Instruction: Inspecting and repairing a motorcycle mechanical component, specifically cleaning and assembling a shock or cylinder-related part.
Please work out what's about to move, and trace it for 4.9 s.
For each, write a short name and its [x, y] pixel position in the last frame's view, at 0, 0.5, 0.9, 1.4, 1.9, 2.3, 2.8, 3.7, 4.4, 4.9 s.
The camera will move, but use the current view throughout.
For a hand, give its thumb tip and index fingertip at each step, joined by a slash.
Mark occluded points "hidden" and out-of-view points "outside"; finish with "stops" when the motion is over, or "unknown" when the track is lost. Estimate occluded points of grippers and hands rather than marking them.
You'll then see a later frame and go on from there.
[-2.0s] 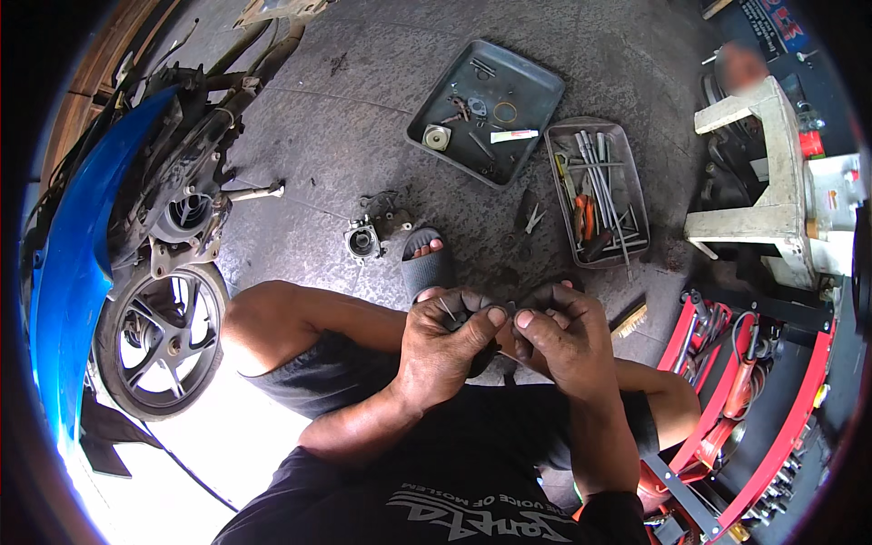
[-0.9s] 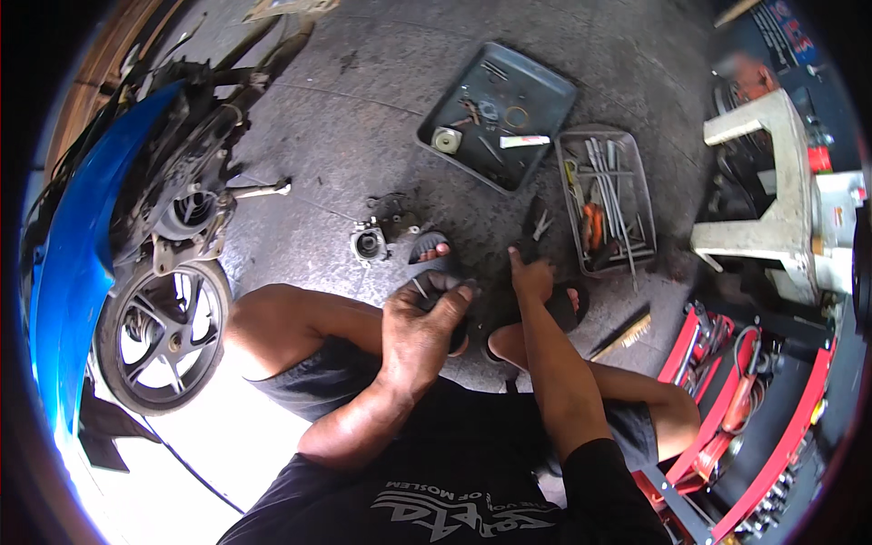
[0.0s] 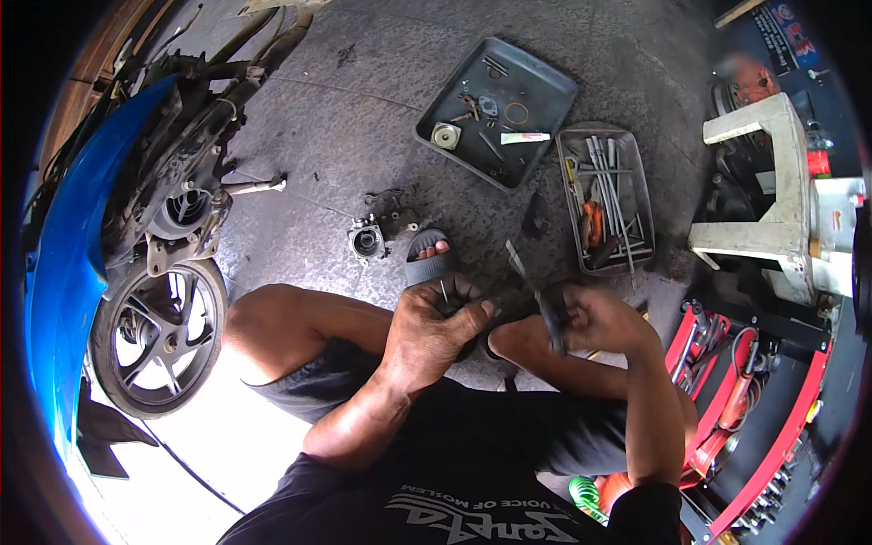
black carburetor slide with round diaphragm: [467, 341] [475, 355] [478, 361] [479, 365] [473, 366] [479, 349] [487, 332] [510, 296] [516, 313] [517, 318]
black-handled needle-nose pliers: [538, 298] [535, 343] [534, 349] [535, 355] [536, 333] [551, 272] [514, 226] stops
small bluish plastic needle retainer: [496, 307] [505, 334] [510, 341] [512, 347] [511, 345] [515, 313] [516, 297] [517, 301] [520, 321] [520, 321]
left hand: [490, 305]/[486, 309] [507, 326]/[507, 324] [509, 335]/[509, 334] [512, 339]/[508, 340] [511, 337]/[507, 340] [509, 313]/[504, 313] [495, 288]/[499, 295] [487, 285]/[500, 269] [534, 333]/[536, 304] [531, 339]/[533, 311]
right hand: [559, 328]/[551, 307] [556, 390]/[557, 349] [552, 398]/[546, 350] [549, 406]/[550, 365] [558, 384]/[565, 361] [546, 270]/[563, 260] [522, 304]/[523, 295] [523, 309]/[522, 297] [539, 326]/[543, 306] [520, 439]/[544, 426]

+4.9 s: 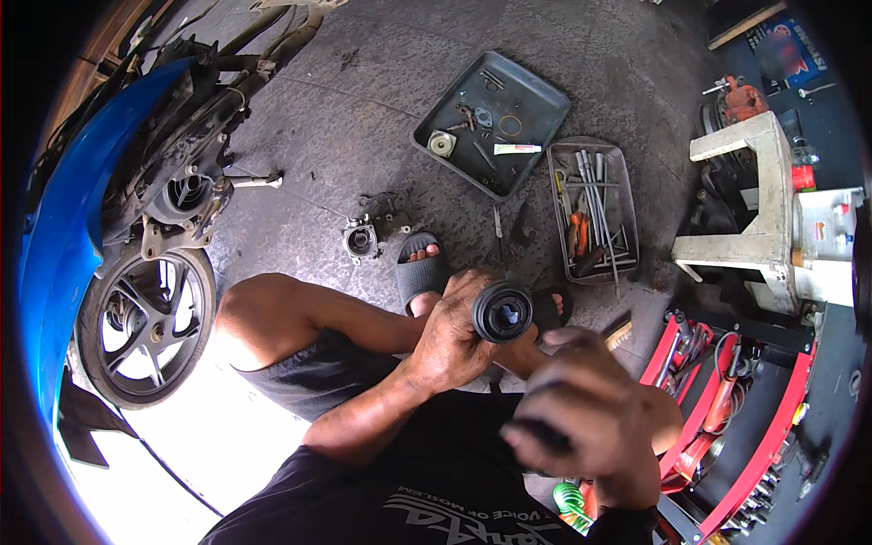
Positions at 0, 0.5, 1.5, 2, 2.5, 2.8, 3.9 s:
black carburetor slide with round diaphragm: [503, 312] [498, 322] [554, 259] [540, 261] [535, 265] [539, 280] [547, 270]
left hand: [517, 332]/[518, 305] [504, 342]/[517, 310] [582, 285]/[573, 261] [569, 285]/[568, 262] [564, 283]/[561, 252] [561, 300]/[559, 246] [577, 296]/[577, 259]
right hand: [511, 423]/[534, 410] [461, 426]/[487, 410] [519, 493]/[567, 490] [508, 505]/[563, 507] [472, 501]/[512, 486] [428, 447]/[473, 423] [462, 484]/[511, 461]

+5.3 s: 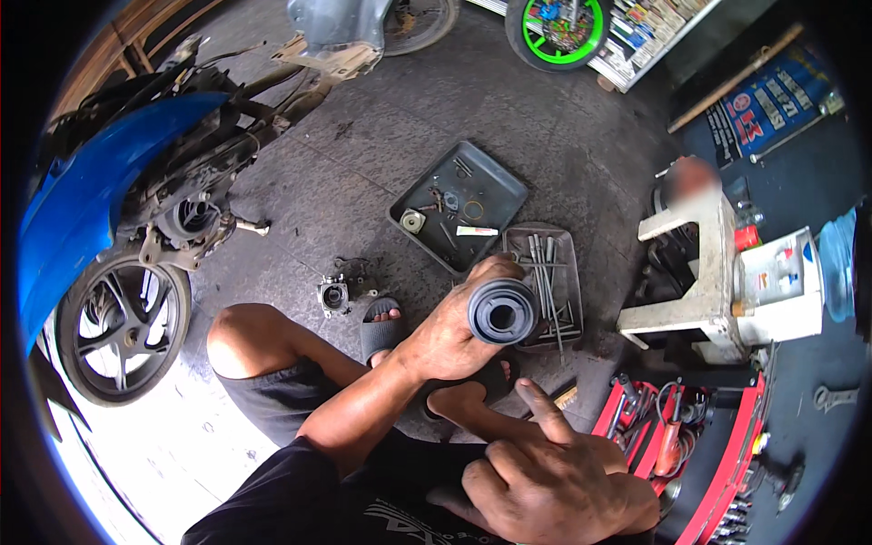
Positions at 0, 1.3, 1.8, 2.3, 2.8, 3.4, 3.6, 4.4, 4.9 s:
black carburetor slide with round diaphragm: [503, 312] [494, 332] [498, 346] [505, 352] [508, 347] [507, 354] [508, 359] [503, 363] [493, 370]
left hand: [518, 329]/[526, 295] [521, 315]/[507, 297] [521, 321]/[505, 312] [523, 338]/[511, 321] [517, 332]/[507, 315] [521, 340]/[510, 325] [521, 351]/[512, 328] [508, 349]/[502, 332] [503, 342]/[500, 332]
right hand: [462, 499]/[488, 467] [424, 407]/[468, 419] [399, 425]/[466, 421] [403, 435]/[468, 426] [414, 423]/[476, 414] [412, 431]/[475, 425] [408, 437]/[473, 430] [521, 400]/[509, 418] [466, 402]/[487, 410]

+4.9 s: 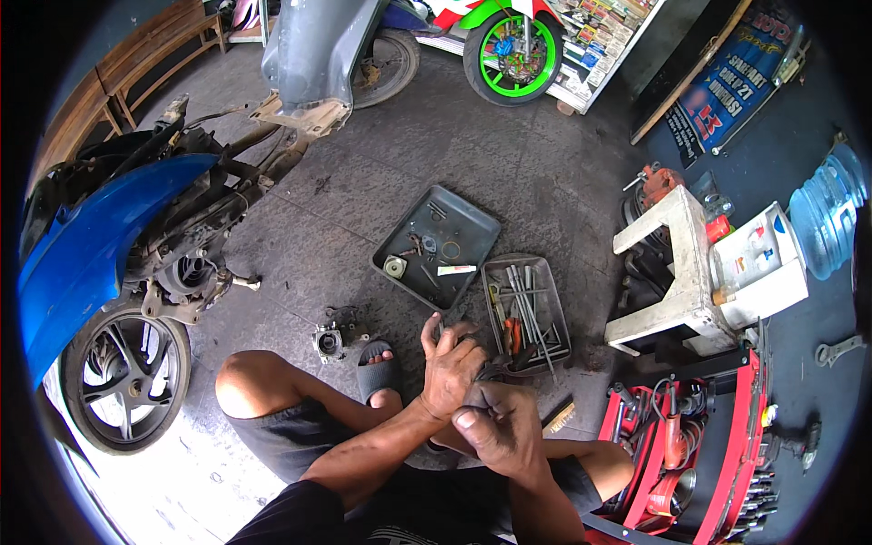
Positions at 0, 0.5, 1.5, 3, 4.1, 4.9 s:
black carburetor slide with round diaphragm: [477, 390] [480, 384] [469, 388] [544, 308] stops
left hand: [485, 366]/[481, 357] [486, 371]/[482, 359] [484, 374]/[479, 359] [592, 334]/[560, 303] [590, 350]/[569, 309] [569, 313]/[553, 286]
right hand: [452, 415]/[475, 424] [439, 427]/[477, 423] [425, 425]/[465, 419] [576, 432]/[596, 434] [547, 444]/[574, 438] [453, 494]/[489, 477]

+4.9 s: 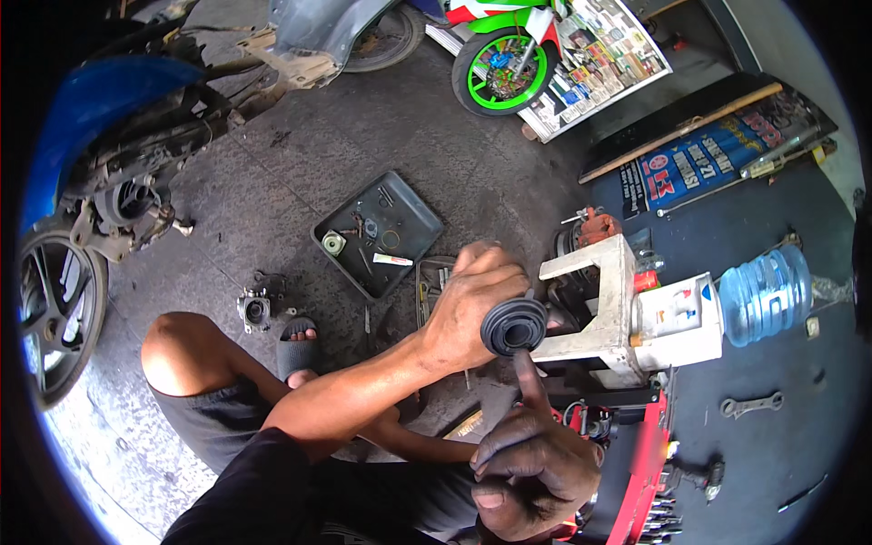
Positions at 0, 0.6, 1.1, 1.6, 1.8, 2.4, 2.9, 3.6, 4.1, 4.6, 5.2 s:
black carburetor slide with round diaphragm: [515, 328] [506, 353] [506, 361] [512, 319] [519, 316] [479, 283] [349, 275] [402, 290] [460, 262] [492, 289] [477, 305]
yellow and black screwdriver: hidden hidden hidden hidden hidden hidden [450, 297] [443, 278] [493, 264] [633, 398] [556, 419]
left hand: [534, 332]/[524, 305] [520, 341]/[502, 321] [512, 350]/[505, 334] [548, 324]/[530, 311] [564, 322]/[536, 311] [526, 288]/[493, 284] [390, 277]/[375, 275] [423, 296]/[422, 277] [469, 274]/[470, 245] [513, 307]/[504, 278] [507, 324]/[503, 298]
right hand: [464, 494]/[486, 476] [501, 437]/[496, 426] [459, 448]/[487, 434] [572, 452]/[570, 452] [568, 426]/[568, 433] [552, 383]/[551, 384] [377, 358]/[385, 356] [419, 318]/[421, 321] [461, 303]/[466, 300] [592, 380]/[629, 363] [505, 361]/[525, 354]

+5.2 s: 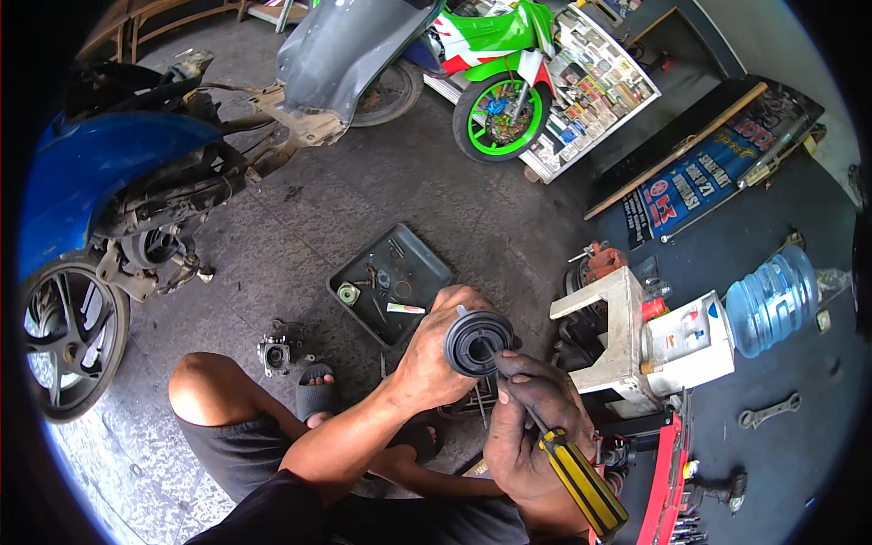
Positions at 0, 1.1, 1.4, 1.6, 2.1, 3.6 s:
black carburetor slide with round diaphragm: [480, 343] [490, 350] [495, 355] [495, 357] [500, 356] [517, 359]
yellow and black screwdriver: [553, 440] [556, 445] [567, 448] [565, 449] [564, 458] [656, 501]
left hand: [508, 359]/[502, 335] [516, 362]/[513, 341] [521, 366]/[516, 343] [520, 367]/[516, 344] [521, 367]/[521, 342] [539, 382]/[542, 355]
right hand: [500, 389]/[515, 380] [513, 392]/[524, 388] [522, 398]/[534, 394] [521, 398]/[532, 394] [523, 408]/[533, 405] [566, 494]/[588, 488]

